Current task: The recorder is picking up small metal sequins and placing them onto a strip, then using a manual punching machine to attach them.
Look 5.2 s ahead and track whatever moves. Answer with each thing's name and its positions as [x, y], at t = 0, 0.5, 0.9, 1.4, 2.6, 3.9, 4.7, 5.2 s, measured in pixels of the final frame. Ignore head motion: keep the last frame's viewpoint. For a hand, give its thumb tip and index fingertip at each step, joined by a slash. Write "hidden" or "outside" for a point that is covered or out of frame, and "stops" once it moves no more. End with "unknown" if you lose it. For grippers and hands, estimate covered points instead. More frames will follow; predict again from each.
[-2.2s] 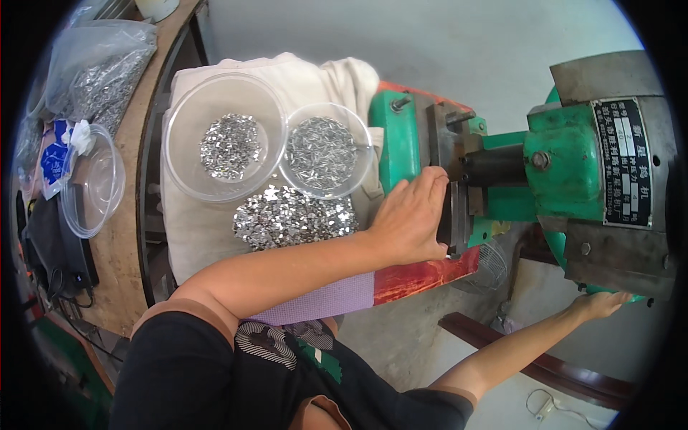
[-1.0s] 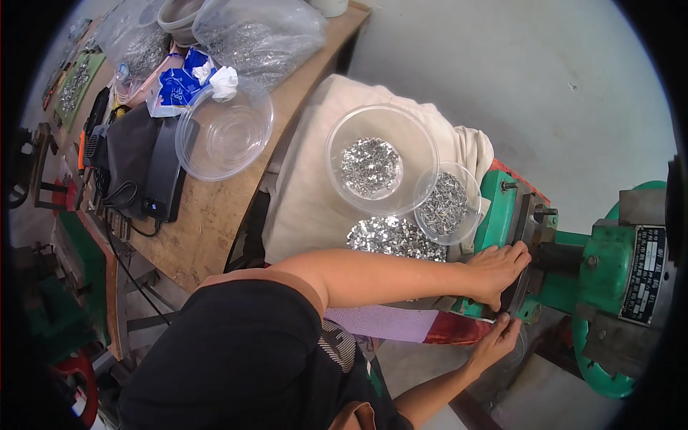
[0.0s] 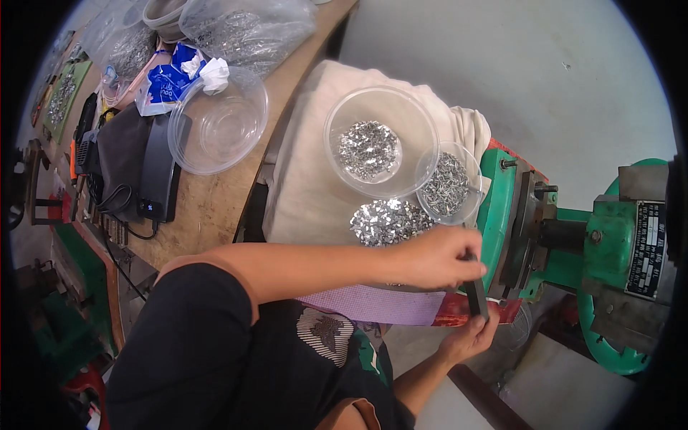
dark perforated metal jig strip: [473, 288] [440, 156] [439, 146] [345, 290] [337, 285] stops
flat dark metal cover plate: [479, 288] [440, 145] [435, 272] [429, 296] [428, 289] stops
left hand: [481, 274]/[469, 272] [406, 159]/[420, 140] [398, 167]/[409, 155] [336, 290]/[330, 285] [314, 261]/[310, 252] [366, 235]/[366, 232] [358, 242]/[366, 235] [341, 235]/[344, 224]
right hand: [481, 318]/[478, 303] [464, 165]/[469, 155] [477, 271]/[470, 268] [443, 297]/[451, 299] [337, 270]/[343, 267] [460, 209]/[466, 207] [335, 279]/[342, 268] [369, 269]/[375, 264]

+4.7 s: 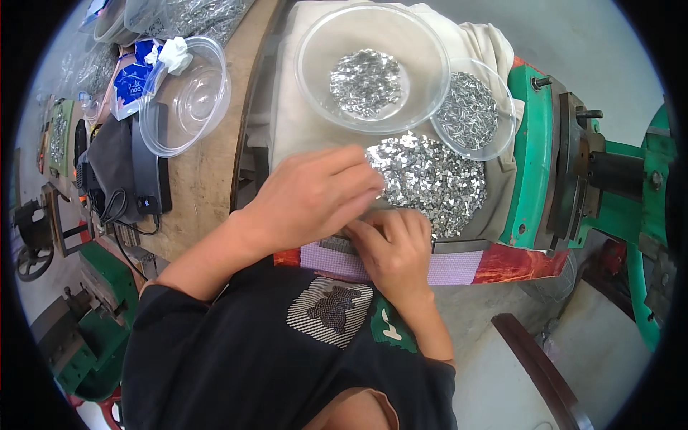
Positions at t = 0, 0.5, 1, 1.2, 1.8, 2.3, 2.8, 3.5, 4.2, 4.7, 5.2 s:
left hand: [369, 193]/[376, 184] [353, 187]/[353, 174] [341, 204]/[336, 192] [335, 205]/[332, 191] [293, 185]/[302, 171] [293, 170]/[299, 152] [293, 181]/[298, 154] [314, 197]/[322, 186] [322, 201]/[324, 192] [339, 205]/[335, 195] [344, 207]/[345, 197]
right hand: [354, 239]/[358, 225] [389, 224]/[394, 217] [409, 217]/[418, 194] [351, 264]/[354, 240] [380, 230]/[383, 218] [372, 207]/[373, 196] [369, 217]/[375, 205] [371, 219]/[376, 210] [378, 214]/[376, 200] [369, 204]/[368, 197] [384, 225]/[386, 221]

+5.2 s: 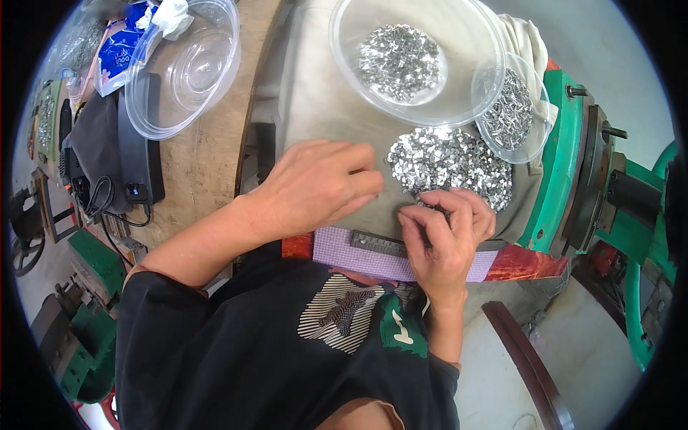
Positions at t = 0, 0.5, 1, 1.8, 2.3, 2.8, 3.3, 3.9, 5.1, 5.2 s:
left hand: [364, 197]/[366, 187] [342, 205]/[343, 189] [346, 208]/[351, 199] [350, 244]/[348, 237] [353, 248]/[352, 235] [351, 245]/[344, 239] [348, 243]/[348, 237] [366, 251]/[366, 241] [345, 248]/[347, 232] [342, 245]/[344, 232]
right hand: [404, 219]/[409, 215] [393, 203]/[395, 194] [382, 233]/[390, 231] [404, 203]/[413, 200] [405, 202]/[412, 198] [384, 253]/[390, 249] [404, 214]/[411, 206] [392, 249]/[402, 248] [426, 221]/[429, 214] [419, 220]/[422, 213]

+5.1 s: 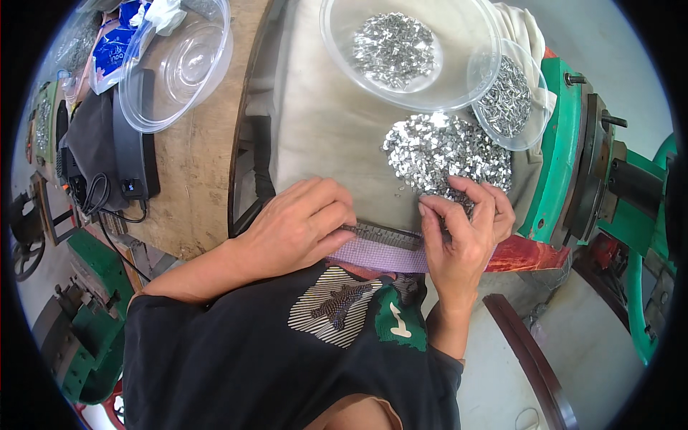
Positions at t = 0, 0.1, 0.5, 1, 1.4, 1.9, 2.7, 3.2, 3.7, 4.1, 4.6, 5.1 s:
left hand: [342, 240]/[344, 223] [339, 237]/[341, 223] [338, 235]/[339, 224] [341, 234]/[343, 222] [371, 186]/[378, 175] [380, 180]/[385, 170] [364, 184]/[382, 172] [363, 185]/[380, 175] [358, 182]/[372, 173] [363, 185]/[375, 175] [377, 192]/[381, 181] [380, 194]/[383, 186]
right hand: [425, 211]/[427, 203] [417, 210]/[419, 202] [400, 221]/[407, 219] [407, 211]/[412, 204] [408, 204]/[414, 201] [418, 221]/[424, 214] [415, 226]/[418, 221] [413, 228]/[414, 220] [406, 221]/[411, 217] [405, 218]/[409, 214] [402, 216]/[407, 213] [401, 246]/[408, 242]

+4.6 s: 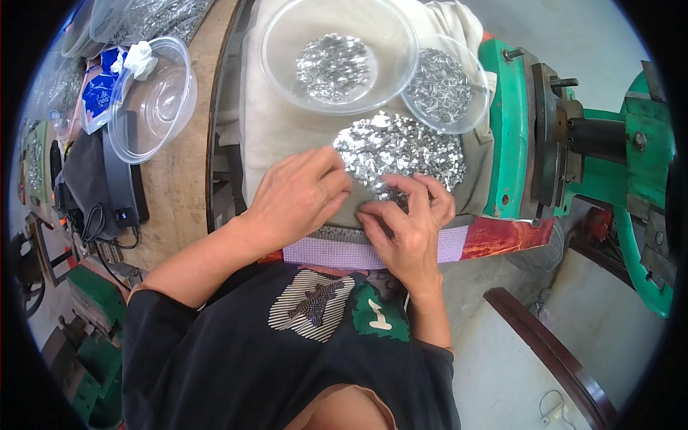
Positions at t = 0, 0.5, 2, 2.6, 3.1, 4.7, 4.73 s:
left hand: [338, 197]/[340, 187] [342, 199]/[342, 190] [329, 240]/[330, 232] [324, 247]/[327, 228] [329, 247]/[331, 233] [340, 245]/[341, 231] [341, 244]/[342, 231]
right hand: [367, 217]/[370, 213] [371, 246]/[377, 240] [356, 245]/[360, 239] [362, 192]/[359, 183] [363, 195]/[366, 190] [355, 192]/[357, 185] [355, 192]/[358, 185]

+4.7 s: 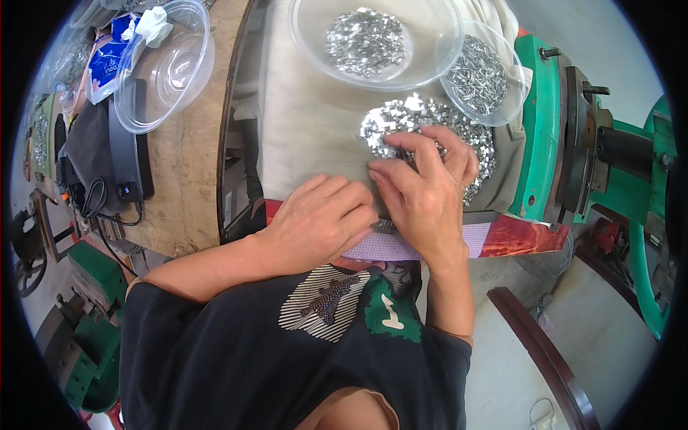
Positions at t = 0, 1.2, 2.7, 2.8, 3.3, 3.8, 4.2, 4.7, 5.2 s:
dark perforated metal jig strip: [382, 226] [382, 226] [382, 226] [382, 226] [382, 226] [382, 226] [381, 227] [364, 221] [355, 218]
left hand: [359, 231]/[362, 218] [333, 178]/[342, 166] [351, 204]/[353, 195] [356, 218]/[357, 210] [367, 232]/[363, 221] [374, 233]/[373, 223] [365, 239]/[369, 220] [345, 236]/[349, 209] [319, 229]/[320, 200]
right hand: [379, 178]/[383, 170] [382, 233]/[388, 229] [397, 239]/[403, 233] [400, 239]/[406, 233] [395, 239]/[403, 232] [397, 238]/[404, 230] [387, 236]/[393, 230] [383, 238]/[384, 230] [377, 236]/[374, 227]

